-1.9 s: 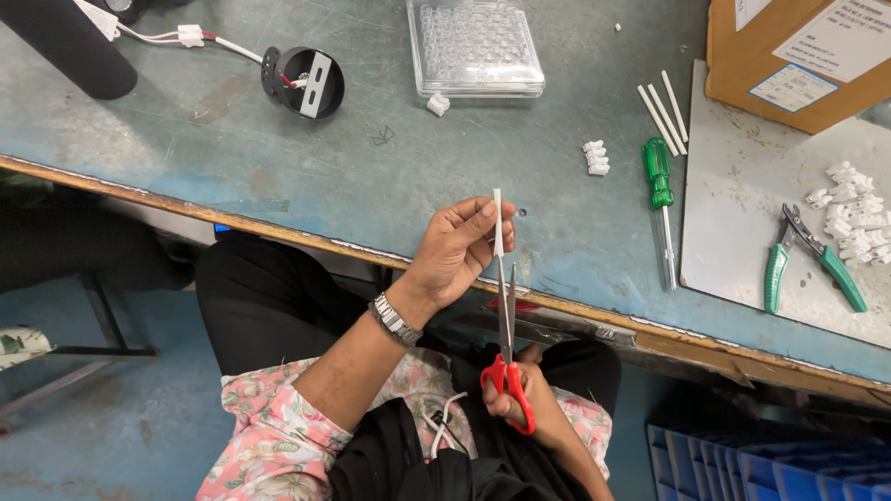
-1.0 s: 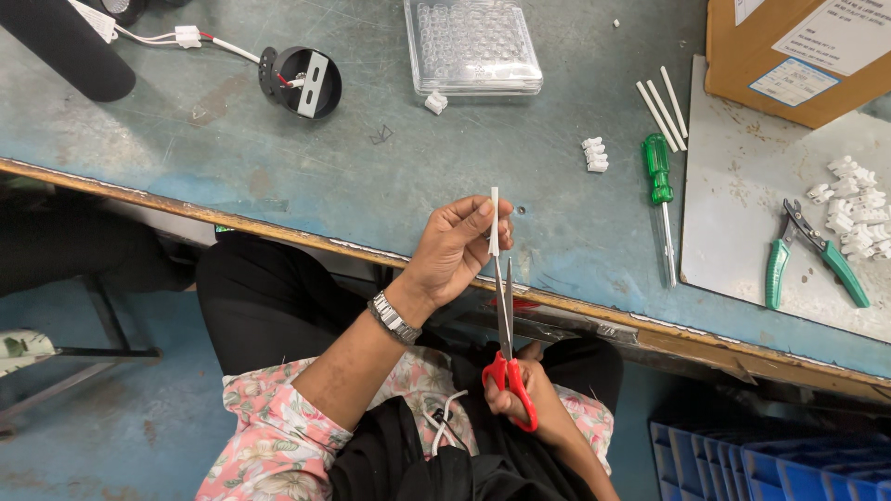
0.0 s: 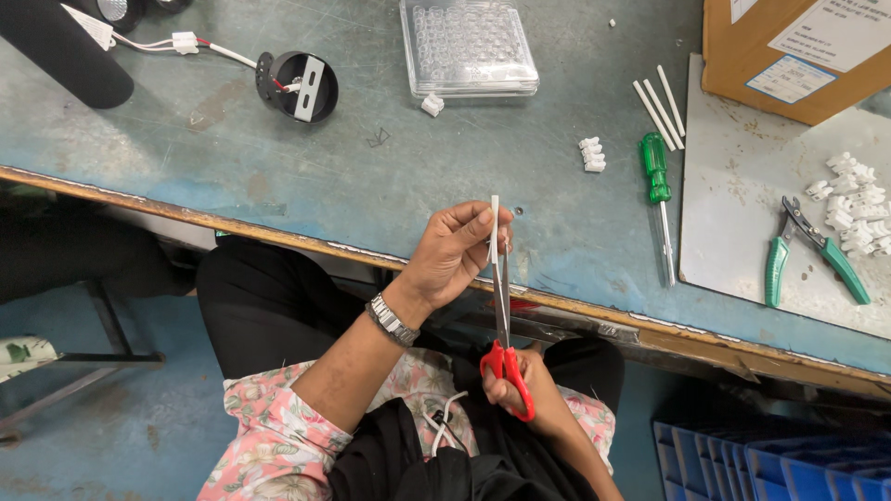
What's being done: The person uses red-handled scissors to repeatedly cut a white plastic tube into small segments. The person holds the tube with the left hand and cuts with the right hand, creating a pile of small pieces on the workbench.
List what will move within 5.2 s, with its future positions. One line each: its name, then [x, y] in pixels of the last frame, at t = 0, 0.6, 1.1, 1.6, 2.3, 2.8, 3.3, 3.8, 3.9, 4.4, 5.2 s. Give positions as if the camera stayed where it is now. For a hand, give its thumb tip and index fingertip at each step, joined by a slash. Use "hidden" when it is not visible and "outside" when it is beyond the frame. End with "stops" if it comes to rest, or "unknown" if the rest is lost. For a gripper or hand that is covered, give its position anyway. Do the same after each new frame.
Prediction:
right hand: [495, 389]/[499, 392] [484, 383]/[495, 384] stops

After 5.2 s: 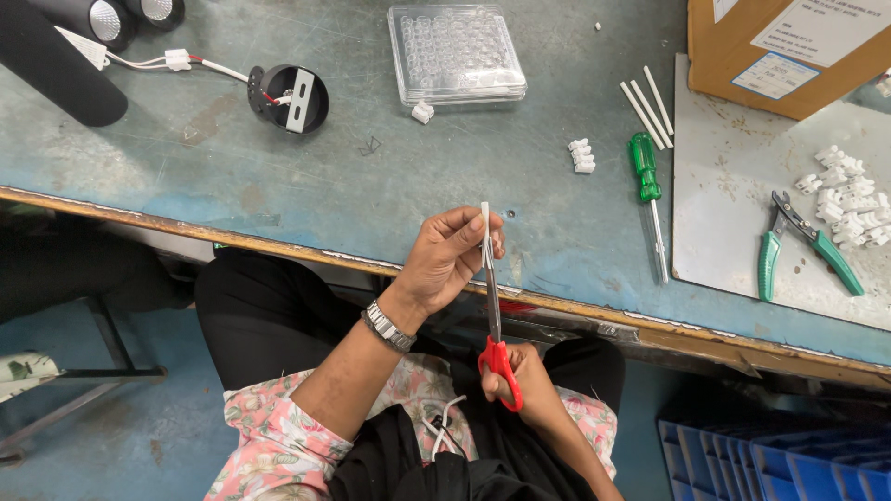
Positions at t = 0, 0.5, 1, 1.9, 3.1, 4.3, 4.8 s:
red-handled scissors: [496, 331] [496, 331] [496, 331] [519, 315] [515, 318] [492, 327] [491, 326]
white plastic tube: [486, 234] [486, 234] [486, 234] [508, 211] [505, 216] [483, 230] [482, 230]
left hand: [478, 221]/[495, 225] [478, 221]/[498, 225] [479, 220]/[498, 224] [498, 202]/[519, 197] [497, 208]/[520, 204] [476, 217]/[494, 223] [475, 217]/[492, 219]
right hand: [482, 382]/[490, 386] [479, 382]/[494, 384] [481, 380]/[492, 381] [498, 363]/[510, 368] [510, 373]/[505, 372] [472, 376]/[488, 376] [477, 381]/[486, 376]

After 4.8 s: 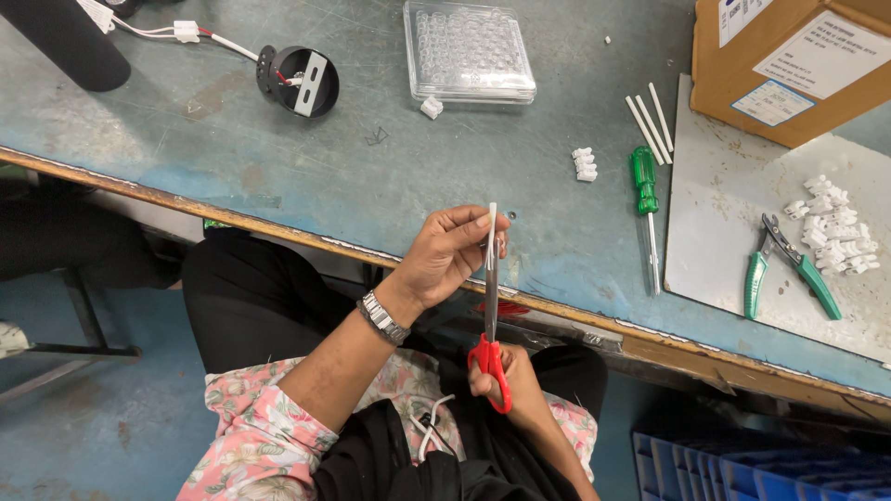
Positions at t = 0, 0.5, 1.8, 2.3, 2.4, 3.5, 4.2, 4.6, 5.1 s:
red-handled scissors: [490, 331] [493, 346] [535, 338] [538, 335] [539, 335] [503, 373] [494, 362] [494, 360] [497, 368]
white plastic tube: [491, 234] [489, 231] [523, 212] [521, 214] [521, 216] [487, 244] [486, 250] [487, 252] [482, 242]
left hand: [485, 220]/[503, 223] [481, 216]/[501, 221] [517, 211]/[527, 177] [515, 214]/[530, 183] [515, 215]/[530, 186] [484, 236]/[499, 211] [482, 245]/[496, 219] [483, 246]/[498, 221] [476, 236]/[490, 208]
right hand: [474, 386]/[481, 381] [483, 397]/[473, 381] [510, 383]/[502, 373] [513, 381]/[503, 372] [514, 381]/[505, 371] [490, 434]/[490, 420] [473, 412]/[489, 412] [472, 411]/[490, 413] [477, 420]/[494, 422]

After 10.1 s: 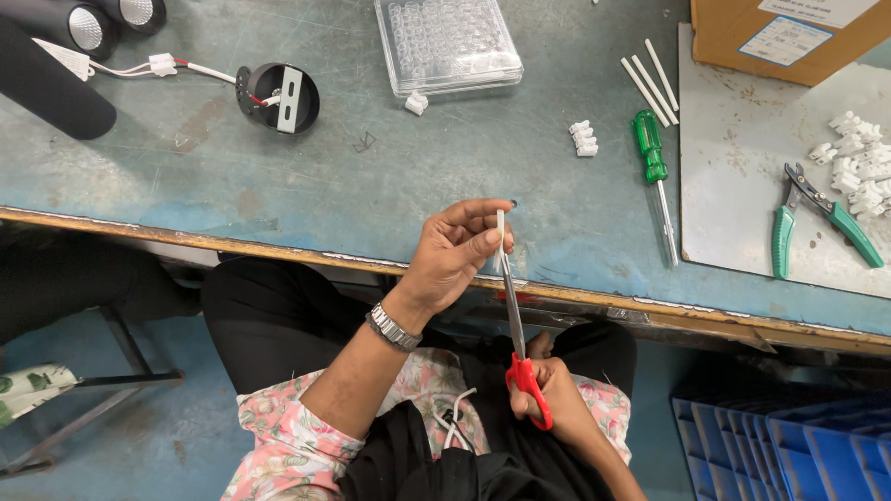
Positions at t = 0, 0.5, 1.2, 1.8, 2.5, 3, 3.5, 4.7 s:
red-handled scissors: [519, 347] [536, 343] [548, 336] [547, 339] [525, 354] [511, 368] [512, 361] [509, 343]
white plastic tube: [501, 241] [516, 234] [528, 225] [524, 224] [497, 240] [490, 237] [488, 235] [492, 244]
left hand: [494, 237]/[507, 209] [513, 233]/[524, 200] [525, 228]/[540, 194] [519, 224]/[529, 185] [489, 234]/[500, 217] [483, 230]/[493, 197] [482, 229]/[492, 197] [486, 241]/[498, 209]
right hand: [508, 403]/[525, 405] [523, 398]/[534, 402] [543, 396]/[547, 395] [545, 402]/[534, 388] [518, 415]/[512, 402] [514, 435]/[509, 415] [520, 428]/[514, 413] [505, 395]/[510, 393]

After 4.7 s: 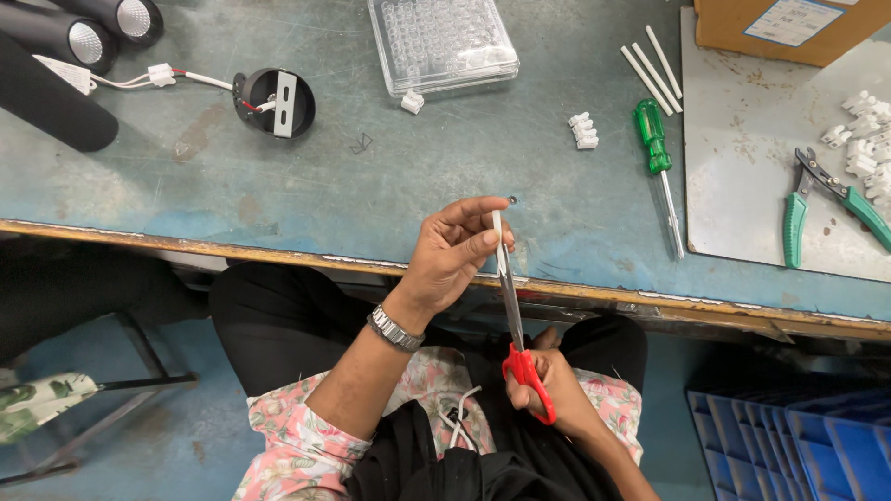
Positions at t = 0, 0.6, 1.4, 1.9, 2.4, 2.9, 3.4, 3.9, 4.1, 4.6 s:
red-handled scissors: [518, 341] [515, 335] [505, 335] [501, 335] stops
white plastic tube: [498, 241] [497, 241] [486, 244] [481, 245] stops
left hand: [492, 238]/[504, 206] [490, 237]/[501, 204] [478, 240]/[487, 208] [476, 240]/[483, 209] [472, 240]/[480, 209] stops
right hand: [515, 394]/[520, 391] [513, 393]/[521, 389] [498, 390]/[507, 384] [489, 389]/[501, 383] stops

